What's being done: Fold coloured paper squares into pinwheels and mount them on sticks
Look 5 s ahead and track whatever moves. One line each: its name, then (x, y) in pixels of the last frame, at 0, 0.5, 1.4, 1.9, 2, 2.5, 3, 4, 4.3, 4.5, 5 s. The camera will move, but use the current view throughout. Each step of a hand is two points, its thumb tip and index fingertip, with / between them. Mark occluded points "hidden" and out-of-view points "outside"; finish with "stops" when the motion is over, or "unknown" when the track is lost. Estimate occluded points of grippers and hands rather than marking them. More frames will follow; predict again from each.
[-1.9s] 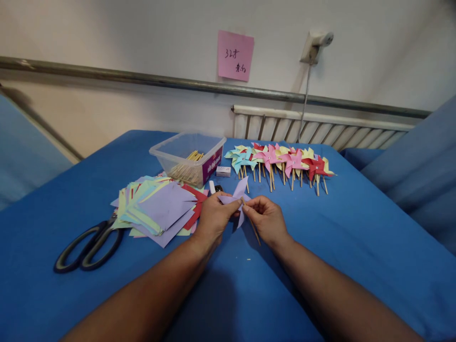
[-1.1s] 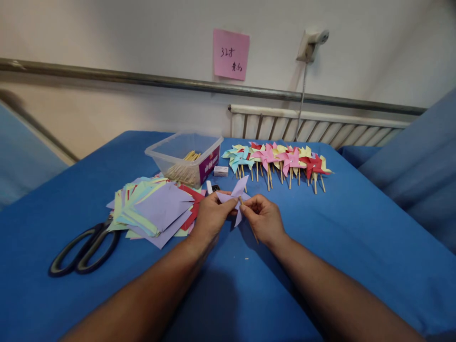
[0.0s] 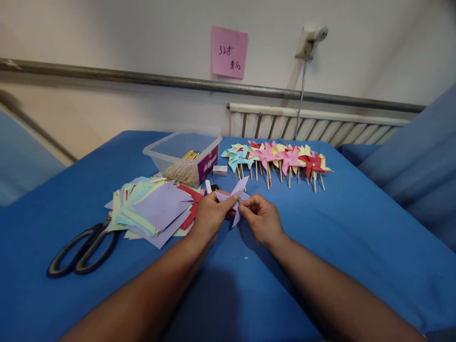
purple paper pinwheel on a wooden stick: (237, 199) (236, 198) (235, 199) (235, 197) (236, 198) (239, 202) (241, 202) (241, 203) (239, 202) (240, 202) (227, 194)
left hand: (241, 195)/(234, 199) (241, 195)/(234, 199) (239, 197)/(231, 200) (239, 195)/(230, 197) (238, 194)/(230, 196) (243, 199)/(234, 201) (244, 202)/(237, 197) (245, 202)/(238, 197) (243, 200)/(237, 197) (245, 202)/(237, 197) (232, 190)/(223, 192)
right hand: (239, 207)/(242, 210) (239, 207)/(243, 211) (239, 207)/(241, 211) (238, 206)/(242, 211) (243, 202)/(246, 201) (241, 206)/(244, 200) (242, 204)/(244, 200) (240, 207)/(241, 198) (240, 206)/(241, 199) (240, 206)/(242, 198) (233, 217)/(236, 211)

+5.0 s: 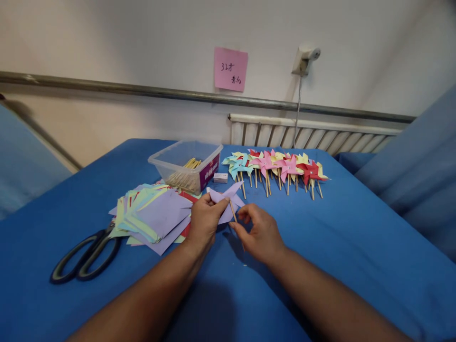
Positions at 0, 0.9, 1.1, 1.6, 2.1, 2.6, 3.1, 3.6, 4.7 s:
purple paper pinwheel on a wooden stick: (228, 201) (237, 192) (238, 192) (236, 194) (238, 193) (233, 197) (234, 199) (237, 206) (241, 211)
left hand: (233, 197)/(225, 199) (232, 197)/(225, 194) (227, 193)/(221, 190) (231, 196)/(228, 199) (236, 200)/(233, 202) (232, 195)/(229, 193) (235, 197)/(231, 193) (240, 204)/(238, 200) (235, 196)/(238, 207)
right hand: (234, 224)/(237, 218) (243, 207)/(245, 206) (245, 207)/(245, 203) (242, 208)/(244, 206) (242, 209)/(244, 207) (237, 213)/(240, 212) (234, 218)/(240, 214) (245, 206)/(246, 201) (243, 208)/(248, 204)

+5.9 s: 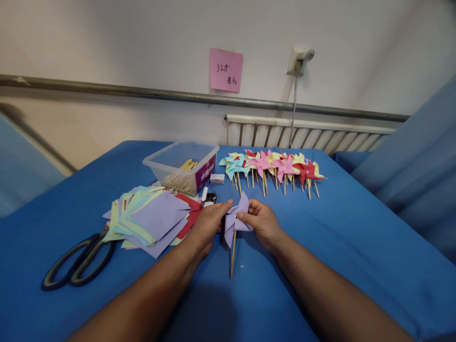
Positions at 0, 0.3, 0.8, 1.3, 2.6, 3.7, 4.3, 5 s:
purple paper pinwheel on a wooden stick: (236, 217) (240, 212) (241, 216) (242, 216) (242, 211) (242, 212) (240, 210) (237, 205)
right hand: (237, 215)/(239, 207) (242, 211)/(241, 203) (242, 213)/(240, 208) (242, 212)/(241, 208) (252, 199)/(249, 203) (258, 194)/(252, 193) (247, 214)/(247, 196) (243, 212)/(242, 200)

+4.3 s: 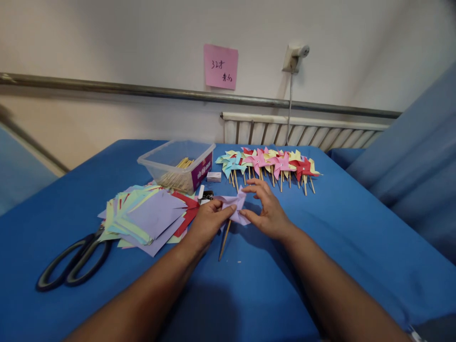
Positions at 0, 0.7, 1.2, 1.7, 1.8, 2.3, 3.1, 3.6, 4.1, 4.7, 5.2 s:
purple paper pinwheel on a wooden stick: (236, 207) (233, 202) (234, 203) (234, 204) (234, 204) (238, 210) (237, 209) (225, 202) (225, 201) (222, 198) (221, 196)
left hand: (239, 206)/(237, 206) (235, 202)/(234, 200) (234, 202)/(235, 201) (236, 202)/(235, 202) (237, 203)/(234, 203) (239, 208)/(238, 209) (238, 207)/(238, 208) (226, 199)/(226, 198) (226, 198)/(221, 198) (224, 196)/(217, 199) (221, 195)/(217, 194)
right hand: (243, 212)/(243, 194) (239, 210)/(239, 198) (240, 203)/(238, 202) (243, 202)/(245, 189) (241, 207)/(243, 191) (239, 218)/(243, 209) (244, 210)/(242, 193) (234, 214)/(236, 213) (224, 231)/(230, 225) (222, 228)/(228, 225) (219, 227)/(227, 224)

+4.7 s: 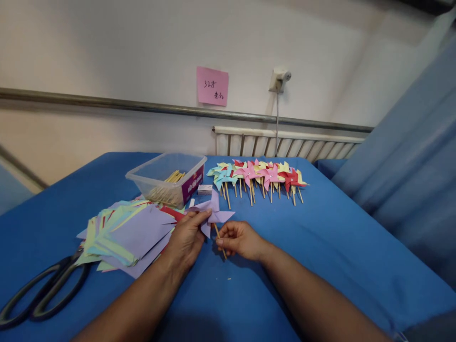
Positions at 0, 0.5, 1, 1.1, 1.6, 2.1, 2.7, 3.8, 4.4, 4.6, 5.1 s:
purple paper pinwheel on a wooden stick: (213, 214) (212, 211) (210, 210) (210, 210) (210, 210) (216, 199) (265, 176) (263, 178) stops
purple paper square with diagonal slits: (141, 231) (141, 231) (141, 231) (141, 231) (141, 231) (141, 231) (141, 231) (141, 231) (141, 231) (141, 231) (157, 229)
left hand: (215, 211)/(208, 214) (213, 210)/(208, 209) (212, 209)/(206, 207) (212, 209)/(207, 207) (212, 208)/(207, 209) (212, 209)/(208, 205) (218, 217)/(218, 215) (226, 222)/(225, 221) (227, 230)/(227, 232) (193, 219)/(191, 214) (161, 242)/(159, 226)
right hand: (213, 244)/(220, 241) (211, 243)/(219, 239) (212, 241)/(220, 239) (212, 241)/(219, 239) (214, 245)/(219, 243) (220, 230)/(226, 232) (264, 196)/(263, 200) (261, 199)/(261, 202) (250, 204)/(254, 216) (219, 238)/(228, 247) (216, 245)/(220, 250)

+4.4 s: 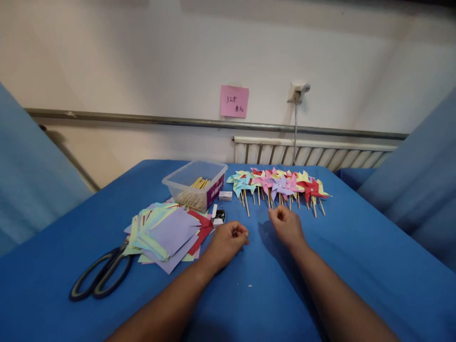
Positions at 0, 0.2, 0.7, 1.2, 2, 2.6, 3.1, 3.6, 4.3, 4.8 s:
purple paper square with diagonal slits: (174, 230) (174, 230) (187, 228) (185, 225) (185, 204) (251, 217) (253, 215) (255, 211) (240, 215) (243, 218)
left hand: (249, 233)/(248, 236) (218, 221)/(216, 216) (190, 239)/(188, 225) (191, 237)/(186, 225) (180, 203)/(174, 204) (241, 212)/(236, 214) (244, 212)/(239, 222) (245, 213)/(249, 212) (242, 214)/(239, 208) (243, 215)/(244, 213)
right hand: (270, 210)/(274, 223) (241, 241)/(250, 250) (238, 247)/(241, 253) (240, 249)/(240, 252) (239, 242)/(241, 248) (258, 212)/(252, 217) (258, 212)/(262, 222) (261, 210)/(258, 218) (258, 223)/(256, 205) (251, 224)/(253, 227)

